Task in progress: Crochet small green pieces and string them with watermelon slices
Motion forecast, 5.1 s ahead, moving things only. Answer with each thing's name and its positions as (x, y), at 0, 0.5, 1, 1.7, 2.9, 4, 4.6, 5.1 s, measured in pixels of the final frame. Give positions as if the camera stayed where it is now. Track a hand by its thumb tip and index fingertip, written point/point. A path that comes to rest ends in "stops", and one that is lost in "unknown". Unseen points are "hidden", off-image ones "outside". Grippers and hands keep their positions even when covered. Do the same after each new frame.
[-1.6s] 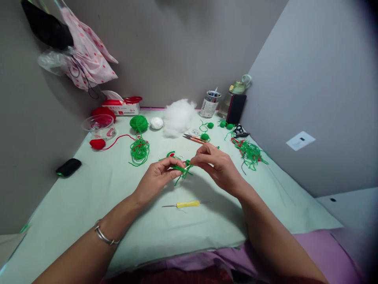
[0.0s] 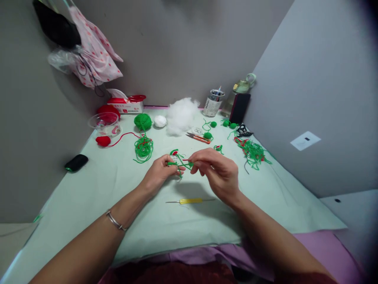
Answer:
green and red crocheted watermelon slice: (174, 165) (175, 166) (182, 168) (183, 170) (183, 169) (181, 170) (183, 170) (186, 171)
metal yarn needle: (187, 160) (190, 162) (193, 164) (191, 167) (193, 166) hidden hidden (195, 165)
left hand: (183, 167)/(175, 166) (181, 170)/(177, 169) (186, 172)/(186, 167) (187, 174)/(188, 171) (186, 172)/(187, 169) (189, 172)/(183, 171) (188, 173)/(182, 172) (189, 174)/(189, 170)
right hand: (197, 158)/(193, 162) (275, 117)/(273, 125) (199, 162)/(195, 165) (196, 166)/(191, 170) (199, 162)/(195, 166) (187, 168)/(182, 170) (266, 122)/(266, 125) (200, 163)/(196, 166)

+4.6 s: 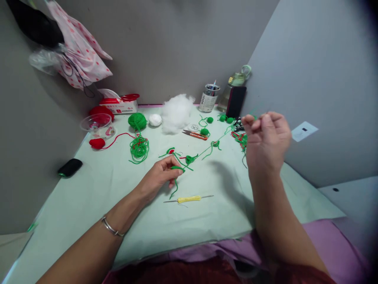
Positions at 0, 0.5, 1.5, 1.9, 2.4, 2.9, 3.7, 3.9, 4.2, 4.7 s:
metal yarn needle: hidden (190, 163) (190, 166) (188, 169) (188, 167) (197, 160) (214, 146) (194, 163) (189, 166) (187, 168)
left hand: (183, 172)/(178, 171) (185, 173)/(185, 169) (185, 173)/(188, 170) (186, 175)/(189, 170) (185, 170)/(186, 171) stops
right hand: (260, 115)/(261, 119) (195, 160)/(191, 164) (195, 163)/(192, 167) (193, 165)/(189, 169) (189, 165)/(187, 167) (183, 167)/(179, 169) (221, 135)/(220, 139) (196, 159)/(194, 160) (194, 162)/(191, 166) (191, 165)/(188, 168)

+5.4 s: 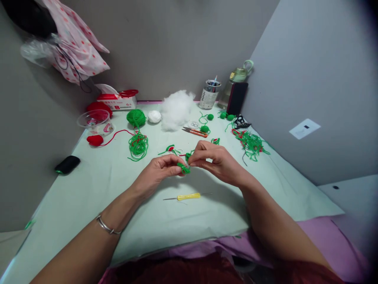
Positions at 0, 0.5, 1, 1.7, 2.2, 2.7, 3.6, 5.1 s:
green and red crocheted watermelon slice: (184, 168) (182, 168) (180, 169) (178, 158) (183, 164) (182, 169) (178, 163) (180, 162)
metal yarn needle: (187, 165) hidden hidden hidden (192, 142) hidden hidden hidden
left hand: (183, 169)/(185, 167) (184, 165)/(181, 167) (183, 171)/(178, 170) (179, 158)/(176, 159) (187, 166)/(183, 164) (186, 170)/(183, 168) (180, 160)/(175, 162) (183, 163)/(184, 161)
right hand: (191, 164)/(188, 166) (184, 164)/(180, 165) (214, 131)/(213, 138) (186, 160)/(184, 162) (191, 152)/(189, 155) (239, 118)/(237, 114) (183, 160)/(180, 162) (185, 163)/(185, 163)

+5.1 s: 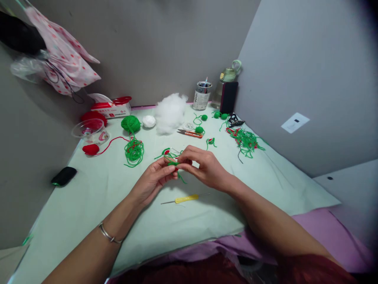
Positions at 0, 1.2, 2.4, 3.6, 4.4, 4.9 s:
green and red crocheted watermelon slice: (174, 166) (178, 170) (180, 170) (180, 175) (181, 169) (181, 172)
metal yarn needle: hidden (215, 129) (181, 167) hidden (185, 163) (182, 167)
left hand: (177, 166)/(178, 164) (180, 171)/(178, 166) (180, 170)/(180, 169) (183, 174)/(181, 173) (180, 168)/(182, 169) (181, 169)/(184, 172)
right hand: (178, 166)/(179, 166) (219, 123)/(219, 125) (184, 164)/(181, 167) (241, 113)/(240, 120) (189, 159)/(185, 163) (186, 163)/(183, 167)

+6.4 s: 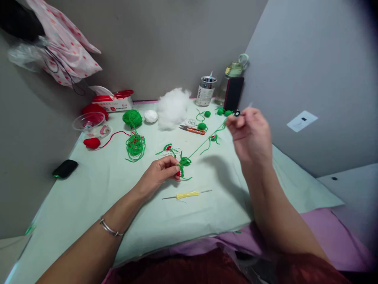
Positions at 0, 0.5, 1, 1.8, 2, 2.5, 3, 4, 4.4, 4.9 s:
metal yarn needle: (250, 106) (193, 153) (186, 162) (183, 163) (181, 156) (188, 151) (268, 104) (182, 163) stops
right hand: (246, 107)/(245, 116) (196, 152)/(195, 154) (193, 158)/(191, 162) (186, 160)/(184, 162) (184, 158)/(178, 155) (191, 152)/(189, 156) (262, 101)/(261, 112) (183, 160)/(183, 162) (185, 160)/(185, 164) (181, 161)/(181, 162)

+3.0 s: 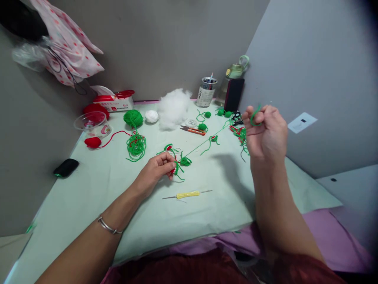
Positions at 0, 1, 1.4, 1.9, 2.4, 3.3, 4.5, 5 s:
green and red crocheted watermelon slice: (175, 168) (179, 167) (178, 167) (180, 168) (179, 173) (176, 169) (173, 159) (170, 159)
metal yarn needle: (269, 105) (183, 163) (183, 161) (181, 162) hidden hidden (184, 157) (181, 160)
left hand: (178, 163)/(175, 165) (179, 162)/(182, 162) (180, 162)/(181, 163) (181, 163)/(181, 164) (183, 167)/(180, 168) (178, 165)/(174, 166) (180, 159)/(178, 156) (178, 159)/(177, 157)
right hand: (263, 103)/(262, 113) (184, 160)/(184, 162) (186, 160)/(186, 164) (182, 161)/(182, 162) (180, 165)/(178, 168) (206, 141)/(205, 146) (184, 154)/(185, 157) (186, 160)/(185, 164)

